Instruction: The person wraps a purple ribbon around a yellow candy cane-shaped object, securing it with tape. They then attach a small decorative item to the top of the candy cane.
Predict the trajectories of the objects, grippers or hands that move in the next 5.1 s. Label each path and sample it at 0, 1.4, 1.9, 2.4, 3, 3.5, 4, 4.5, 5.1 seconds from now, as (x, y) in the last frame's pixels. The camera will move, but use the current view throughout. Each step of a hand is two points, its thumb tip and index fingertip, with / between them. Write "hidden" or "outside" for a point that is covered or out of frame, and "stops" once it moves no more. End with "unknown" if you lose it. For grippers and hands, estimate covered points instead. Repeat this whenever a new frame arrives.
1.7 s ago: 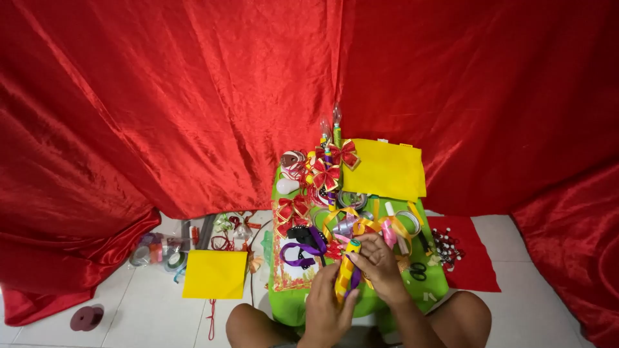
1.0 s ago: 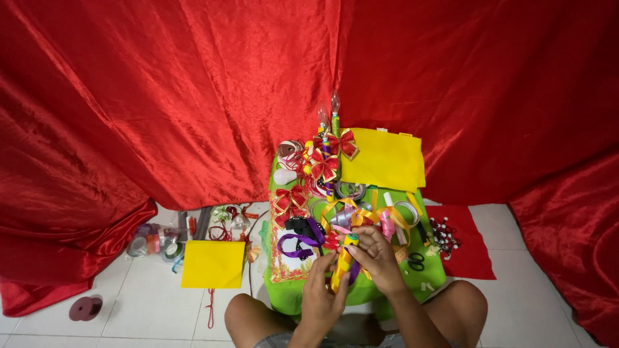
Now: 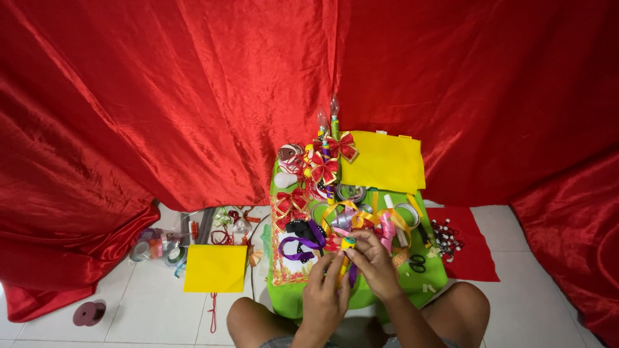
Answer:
yellow tube with orange stripes: (342, 268) (344, 266) (341, 266) (340, 266) (339, 267) (338, 268) (336, 269) (331, 274) (332, 273)
left hand: (347, 277)/(342, 252) (347, 276)/(339, 254) (347, 274)/(339, 251) (346, 274)/(344, 250) (343, 274)/(342, 246) (345, 273)/(340, 243) (344, 274)/(330, 243) (339, 277)/(335, 259) (339, 276)/(336, 259)

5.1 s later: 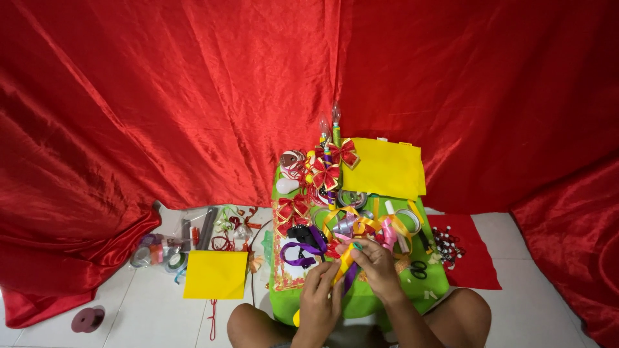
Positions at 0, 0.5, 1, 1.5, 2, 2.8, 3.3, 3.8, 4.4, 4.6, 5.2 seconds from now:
yellow tube with orange stripes: (335, 277) (333, 270) (331, 283) (333, 288) (335, 289) (336, 289) (342, 291) (352, 280) (359, 282) (358, 284) (361, 292)
purple satin ribbon strip: (351, 276) (345, 283) (352, 270) (358, 267) (358, 268) (357, 267) (355, 266) (348, 256) (352, 265) stops
left hand: (342, 281)/(339, 264) (339, 277)/(332, 257) (338, 274)/(333, 254) (338, 279)/(336, 255) (338, 280)/(338, 260) (336, 279)/(340, 261) (337, 281)/(339, 267) (347, 278)/(344, 265) (348, 255)/(344, 241) (342, 255)/(343, 244) (338, 259)/(343, 249)
right hand: (352, 254)/(347, 242) (346, 267)/(344, 247) (350, 264)/(346, 256) (351, 263)/(349, 261) (350, 264)/(349, 262) (352, 263)/(352, 262) (352, 264)/(352, 259) (357, 262)/(357, 255) (353, 266)/(354, 259) (356, 266)/(356, 265) (358, 265)/(361, 263)

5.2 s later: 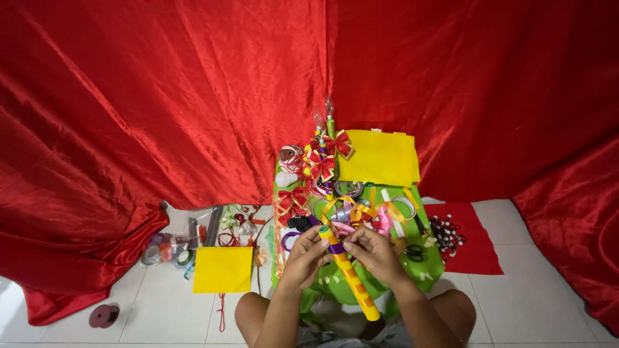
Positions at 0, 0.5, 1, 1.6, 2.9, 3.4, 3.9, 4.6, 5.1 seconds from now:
yellow tube with orange stripes: (349, 273) (353, 272) (344, 257) (344, 247) (351, 264) (347, 255) stops
purple satin ribbon strip: (338, 248) (338, 252) (342, 241) (354, 246) (357, 243) (355, 244) stops
left hand: (327, 242)/(331, 233) (327, 248)/(336, 232) (325, 244)/(323, 223) (346, 283)/(344, 265) (350, 293)/(356, 277) (347, 285)/(353, 268) (338, 282)/(354, 280) (334, 286)/(351, 293) (335, 279)/(356, 279)
right hand: (347, 248)/(350, 246) (346, 252)/(351, 249) (349, 243)/(354, 239) (354, 236)/(353, 231) (357, 243)/(361, 242) (354, 243)/(359, 242) (355, 247)/(360, 245) (358, 253)/(366, 252) (356, 254)/(360, 253)

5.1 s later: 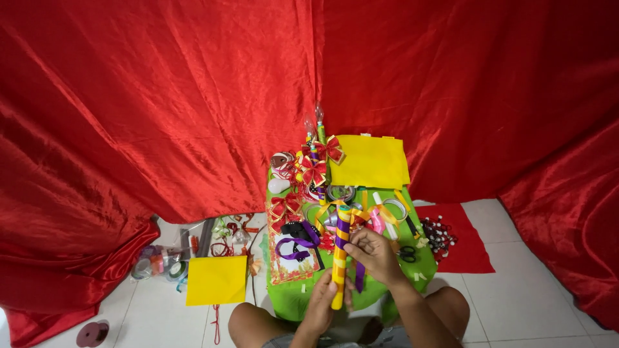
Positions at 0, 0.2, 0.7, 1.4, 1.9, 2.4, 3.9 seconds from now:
left hand: (330, 278)/(350, 277) (332, 281)/(346, 276) (336, 279)/(340, 272) (331, 282)/(348, 279) (333, 276)/(342, 267) (335, 276)/(338, 267) (336, 281)/(343, 277)

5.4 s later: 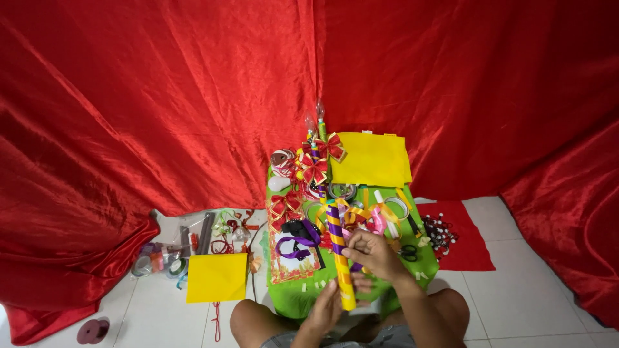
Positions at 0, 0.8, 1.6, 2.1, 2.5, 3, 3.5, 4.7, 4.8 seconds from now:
yellow tube with orange stripes: (339, 255) (338, 270) (337, 277) (343, 282) (348, 279) (342, 264) (330, 249) stops
purple satin ribbon strip: (339, 247) (340, 271) (340, 272) (343, 279) (343, 277) (336, 264) (334, 255) stops
left hand: (334, 279)/(362, 274) (333, 265)/(332, 255) (325, 266)/(328, 256) (327, 274)/(330, 261) (329, 276)/(328, 260) (321, 266)/(319, 251) (311, 254)/(310, 242) stops
right hand: (347, 256)/(350, 253) (352, 271)/(356, 268) (369, 260)/(368, 256) (368, 258)/(370, 255) (366, 276)/(366, 263) (358, 272)/(354, 263) (349, 280)/(347, 279) (359, 279)/(356, 282) (360, 280)/(356, 283)

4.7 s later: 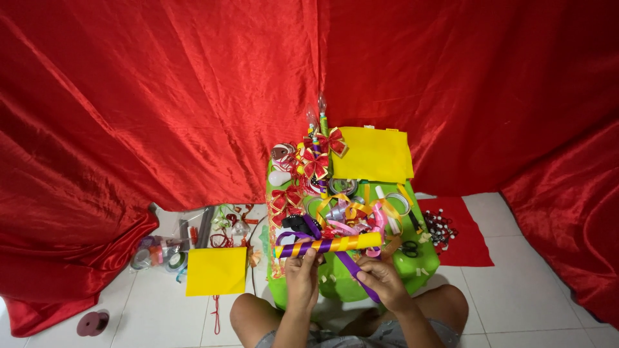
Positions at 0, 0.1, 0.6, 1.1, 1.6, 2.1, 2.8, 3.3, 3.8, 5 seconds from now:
yellow tube with orange stripes: (329, 246) (330, 245) (329, 245) (333, 249) (336, 254) (335, 258) (340, 259) (339, 261) (339, 262) (335, 259)
left hand: (312, 251)/(311, 240) (313, 251)/(312, 240) (314, 251)/(312, 241) (322, 256)/(317, 244) (329, 262)/(322, 247) (329, 268)/(323, 254) (328, 266)/(323, 252) (329, 271)/(325, 256) (326, 273)/(318, 244) (342, 268)/(337, 252)
right hand: (360, 277)/(357, 279) (361, 278)/(357, 281) (370, 278)/(362, 282) (394, 264)/(375, 266) (386, 260)/(375, 244) (380, 250)/(373, 235) (375, 253)/(372, 235) (371, 253)/(363, 237) (369, 261)/(363, 243) (365, 259)/(357, 243)

